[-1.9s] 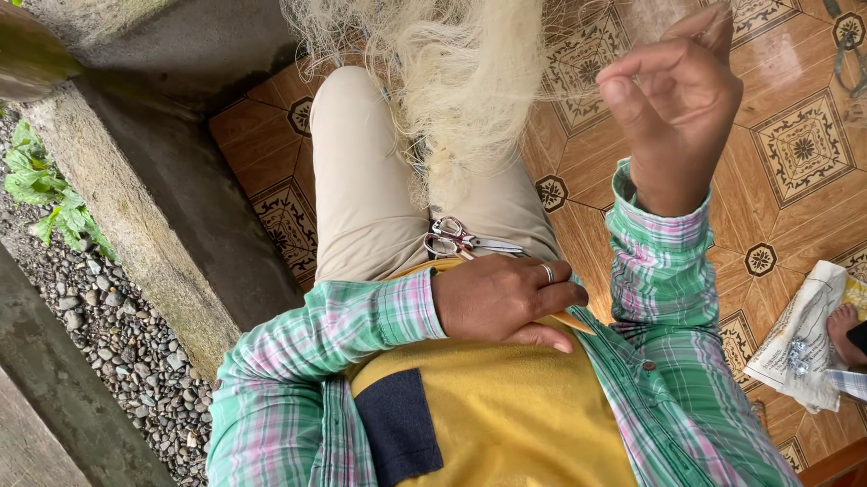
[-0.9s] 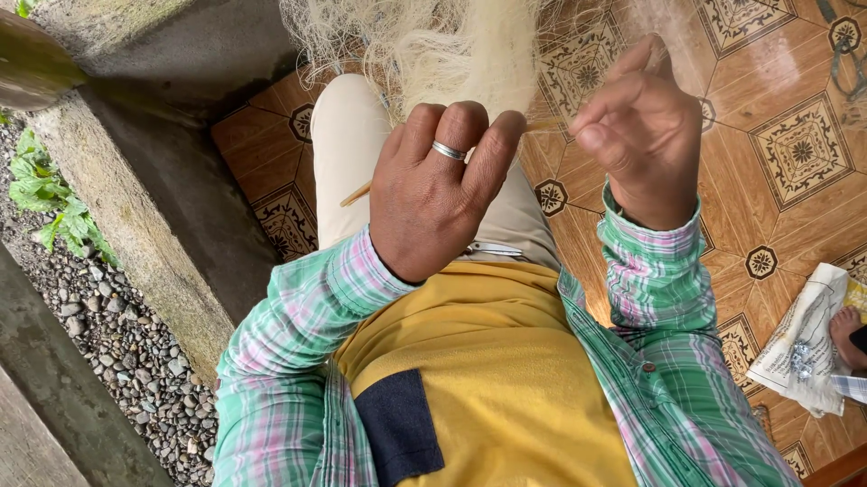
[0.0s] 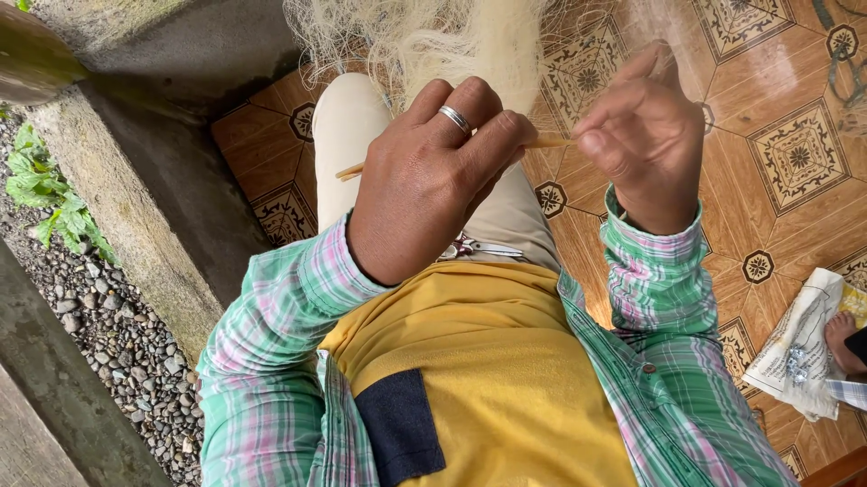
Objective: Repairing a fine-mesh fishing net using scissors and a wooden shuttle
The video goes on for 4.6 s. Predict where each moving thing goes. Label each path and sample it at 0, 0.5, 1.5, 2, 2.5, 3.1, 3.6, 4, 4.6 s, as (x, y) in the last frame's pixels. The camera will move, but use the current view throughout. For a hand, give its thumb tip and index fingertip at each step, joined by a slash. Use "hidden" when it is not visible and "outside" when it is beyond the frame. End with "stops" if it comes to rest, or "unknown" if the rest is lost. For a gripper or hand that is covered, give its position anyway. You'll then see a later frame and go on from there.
yellow wooden netting shuttle: (454, 152) (460, 155) (454, 167) (447, 175) (446, 175) (436, 172) (426, 166) (425, 172) (427, 163)
cream fine-mesh fishing net: (458, 49) (465, 46) (476, 52) (479, 51) (477, 55) stops
left hand: (527, 135)/(523, 132) (528, 142)/(526, 140) (508, 157)/(526, 158) (493, 165)/(523, 171) (492, 161)/(522, 171) (495, 163)/(514, 166) (482, 154)/(506, 161) (491, 166)/(508, 170) (482, 149)/(502, 155)
right hand: (587, 131)/(587, 127) (573, 132)/(575, 100) (580, 133)/(577, 130) (588, 122)/(588, 116) (584, 125)/(572, 86) (558, 117)/(567, 123) (573, 132)/(573, 138) (568, 122)/(585, 147) (532, 178)/(568, 180)

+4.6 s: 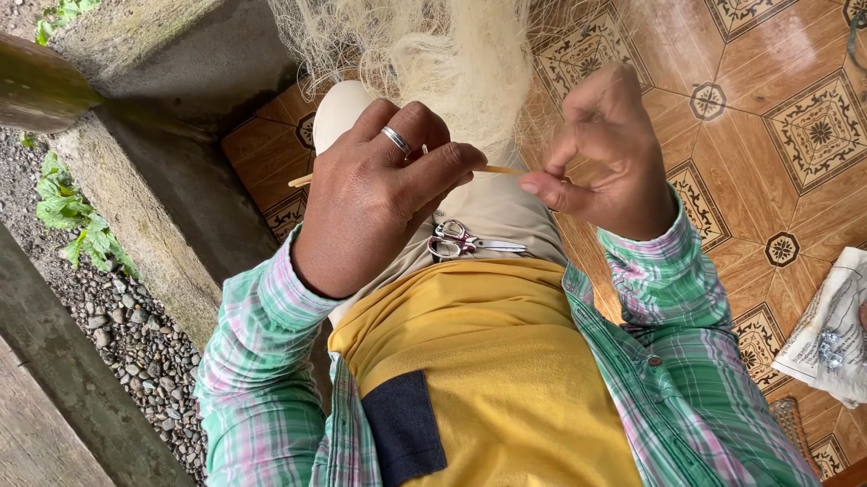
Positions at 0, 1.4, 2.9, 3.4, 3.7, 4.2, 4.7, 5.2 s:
yellow wooden netting shuttle: (409, 170) (450, 199) (377, 185) (402, 198) (400, 198) (376, 193) (385, 153) (400, 165)
cream fine-mesh fishing net: (447, 65) (449, 60) (430, 67) (436, 78) (436, 75) (429, 83) stops
left hand: (462, 153)/(481, 158) (478, 203)/(481, 198) (406, 189)/(430, 182) (438, 210)/(462, 206) (435, 207)/(459, 204) (406, 194)/(429, 189) (412, 151)/(440, 156) (424, 179)/(447, 180)
right hand: (517, 178)/(554, 177) (497, 196)/(519, 174) (581, 100)/(617, 83) (491, 161)/(472, 152) (459, 165)/(416, 116) (509, 133)/(514, 148) (570, 116)/(595, 106) (546, 128)/(573, 103)

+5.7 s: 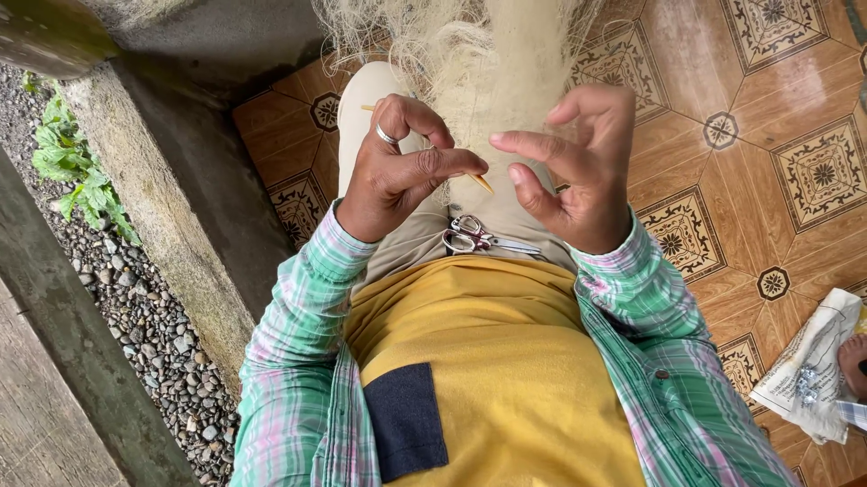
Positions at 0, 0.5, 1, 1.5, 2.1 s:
yellow wooden netting shuttle: (436, 142) (439, 158) (549, 172) (523, 274) (500, 221)
cream fine-mesh fishing net: (488, 65) (487, 71) (480, 68) (477, 93) (492, 81)
left hand: (455, 163)/(483, 162) (490, 183)/(506, 177) (558, 269)/(564, 276) (521, 269)/(543, 257) (519, 221)/(494, 215)
right hand: (518, 160)/(498, 134) (517, 132)/(488, 136) (532, 123)/(539, 120) (550, 110)/(548, 104) (557, 115)/(556, 109)

